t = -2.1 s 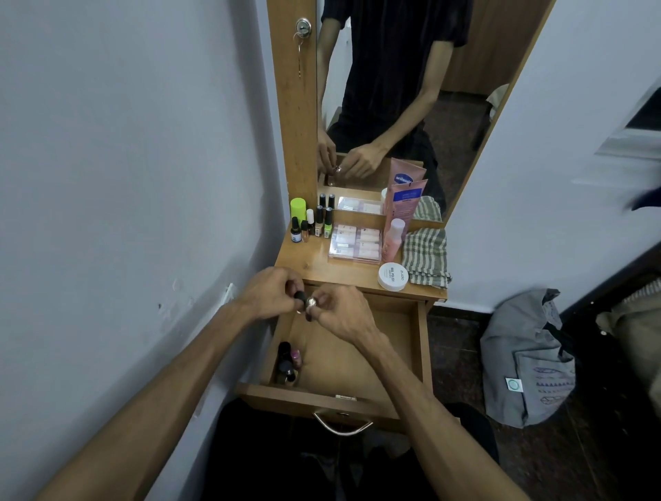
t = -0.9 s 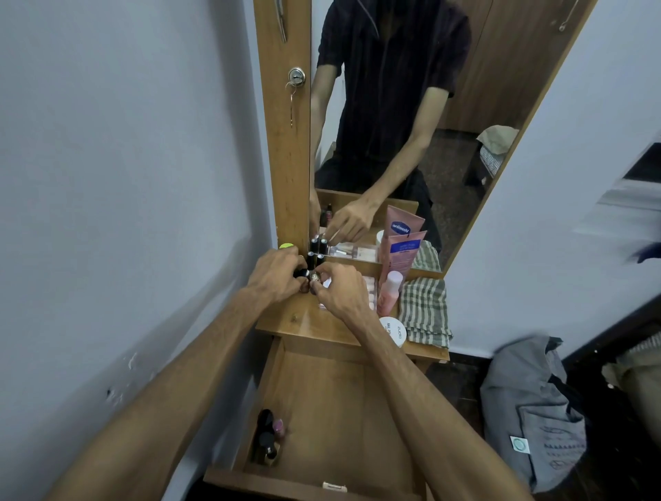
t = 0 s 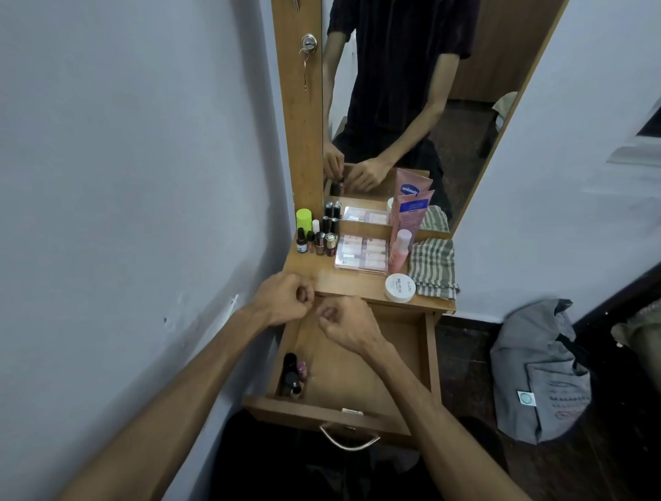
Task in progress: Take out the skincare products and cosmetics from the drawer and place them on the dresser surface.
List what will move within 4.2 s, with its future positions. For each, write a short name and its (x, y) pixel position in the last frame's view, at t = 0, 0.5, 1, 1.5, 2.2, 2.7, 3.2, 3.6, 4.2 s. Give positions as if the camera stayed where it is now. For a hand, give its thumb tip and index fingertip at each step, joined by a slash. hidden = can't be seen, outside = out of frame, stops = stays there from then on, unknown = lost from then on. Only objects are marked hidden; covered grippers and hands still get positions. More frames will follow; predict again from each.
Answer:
black cosmetic bottle: (289, 365) (290, 365) (296, 351) (306, 282) (319, 249) stops
pink and red lip balm tube: (302, 369) (303, 365) (311, 350) (318, 279) (329, 249) stops
left hand: (301, 305)/(308, 307) (281, 370)/(291, 361) (296, 355)/(292, 348) (307, 285)/(305, 278) (318, 246)/(317, 238) (318, 251)/(318, 233) (295, 300)/(305, 301) (282, 382)/(294, 371) (285, 379)/(288, 371)
right hand: (324, 320)/(318, 317) (306, 375)/(301, 367) (310, 357)/(307, 354) (319, 275)/(317, 272) (328, 245)/(327, 241) (333, 246)/(335, 234) (323, 306)/(317, 305) (296, 393)/(299, 380) (298, 388)/(295, 382)

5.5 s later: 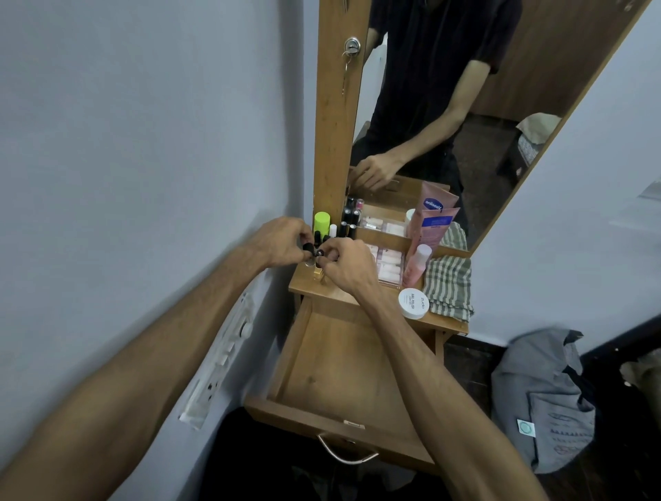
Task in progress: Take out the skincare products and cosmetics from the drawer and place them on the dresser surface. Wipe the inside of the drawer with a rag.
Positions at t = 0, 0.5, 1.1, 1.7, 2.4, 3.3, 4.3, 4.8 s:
green and white checked rag: (448, 287) (448, 287) (448, 287) (448, 287) (448, 287) (448, 287) (488, 290) (448, 358)
left hand: (311, 257)/(308, 250) (315, 256)/(313, 247) (316, 253)/(315, 243) (310, 270)/(313, 270) (335, 363)/(336, 367) (381, 373)/(385, 377) (463, 294)/(460, 290) (455, 339)/(455, 327)
right hand: (320, 258)/(318, 253) (323, 250)/(322, 243) (328, 247)/(325, 234) (346, 289)/(340, 285) (377, 378)/(373, 377) (465, 341)/(460, 337) (500, 288)/(500, 286) (464, 354)/(456, 339)

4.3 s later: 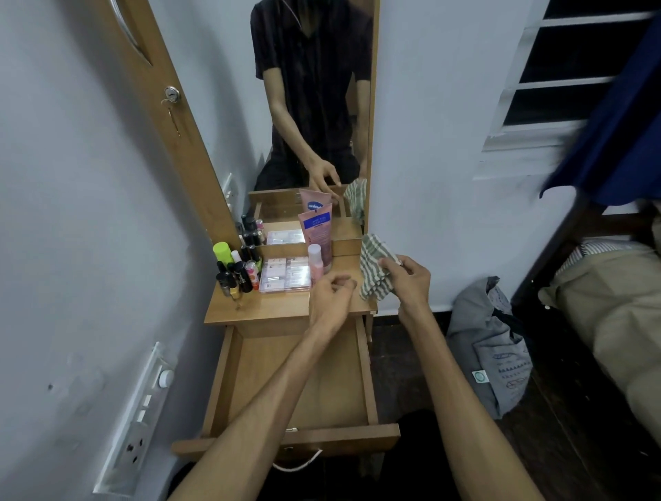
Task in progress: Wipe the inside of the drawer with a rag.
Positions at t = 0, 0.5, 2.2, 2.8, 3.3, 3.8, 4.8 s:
green and white checked rag: (377, 268) (352, 339) hidden hidden (238, 421) (292, 355) (352, 413)
left hand: (351, 278)/(351, 275) (348, 321)/(349, 310) (228, 363)/(235, 348) (228, 360)/(234, 345) (223, 359)/(231, 342) (240, 376)/(225, 344) (227, 381)/(223, 344)
right hand: (382, 262)/(381, 260) (354, 331)/(353, 320) unknown

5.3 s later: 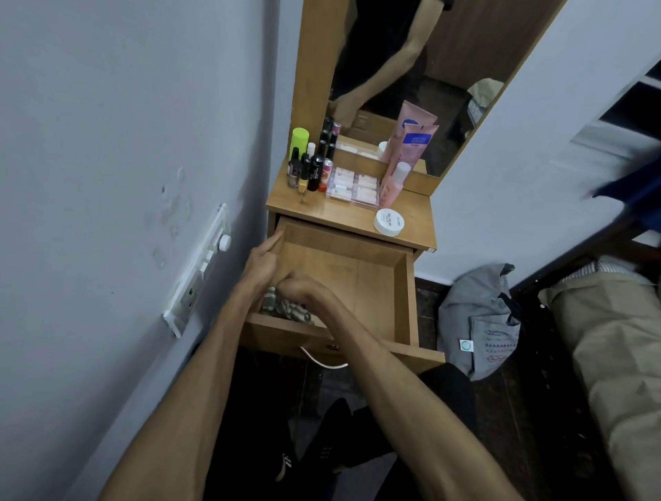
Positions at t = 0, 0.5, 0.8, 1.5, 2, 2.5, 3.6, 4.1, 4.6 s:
green and white checked rag: (283, 307) (271, 216) (271, 235) (281, 308) (406, 256) (416, 288) hidden (425, 358) (444, 355)
left hand: (268, 257)/(283, 229) (274, 233)/(276, 204) (265, 241)/(272, 221) (267, 289)/(249, 297) (393, 253)/(394, 247) (407, 283)/(414, 278) unknown
right hand: (284, 296)/(279, 300) (283, 228)/(279, 213) (275, 242)/(265, 224) (278, 300)/(264, 301) (410, 262)/(402, 247) (424, 293)/(410, 281) unknown

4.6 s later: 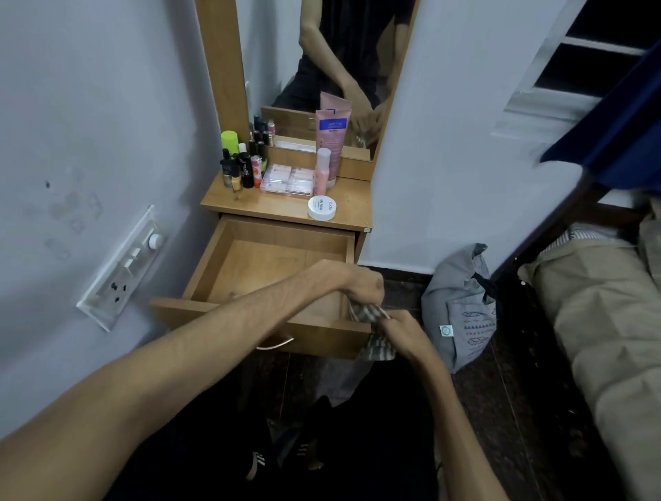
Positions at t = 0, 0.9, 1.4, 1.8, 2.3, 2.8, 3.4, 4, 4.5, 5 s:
green and white checked rag: (374, 329) (209, 312) (182, 239) (200, 216) (178, 280) (152, 303) (165, 302) (285, 313) (345, 352) (349, 355)
left hand: (365, 291)/(370, 305) (183, 291)/(193, 294) (161, 249)/(167, 242) (190, 230)/(195, 227) (176, 283)/(176, 288) (155, 317)/(167, 311) (175, 312)/(178, 308) (271, 313)/(279, 310) (349, 303)/(351, 294) (316, 315)/(318, 321)
right hand: (374, 313)/(377, 334) (198, 306)/(204, 306) (195, 241)/(178, 236) (209, 232)/(207, 227) (174, 269)/(184, 263) (157, 293)/(170, 297) (183, 291)/(190, 300) (276, 328)/(277, 298) (352, 332)/(350, 344) (350, 360)/(360, 363)

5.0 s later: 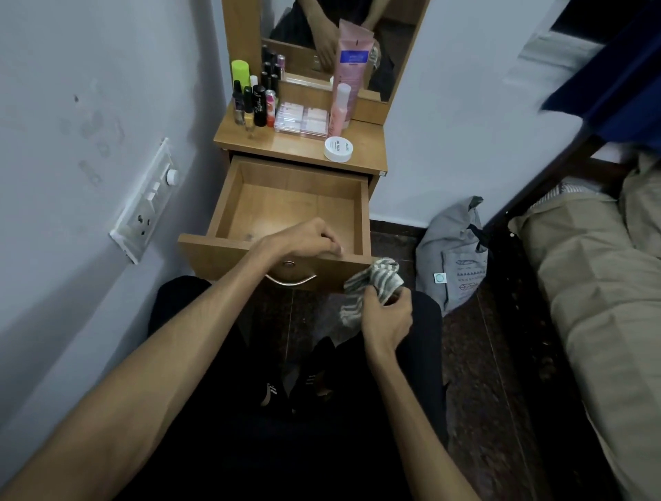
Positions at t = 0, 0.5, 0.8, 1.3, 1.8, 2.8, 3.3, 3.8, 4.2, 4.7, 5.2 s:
green and white checked rag: (373, 286) (310, 266) (270, 257) (193, 257) (242, 273) (379, 286) (379, 288) (290, 265) (234, 286) (304, 287) (218, 271)
left hand: (341, 251)/(342, 257) (273, 235)/(280, 245) (250, 228)/(245, 243) (239, 234)/(246, 236) (249, 236)/(255, 237) (256, 238)/(255, 244) (315, 241)/(319, 249) (280, 237)/(283, 242) (275, 241)/(270, 250) (282, 239)/(288, 246) (279, 246)/(290, 251)
right hand: (374, 290)/(382, 293) (293, 275)/(311, 271) (257, 269)/(274, 258) (199, 270)/(195, 256) (236, 294)/(232, 286) (367, 314)/(370, 304) (377, 297)/(390, 287) (281, 274)/(295, 267) (249, 276)/(249, 277) (316, 282)/(315, 277) (223, 264)/(221, 255)

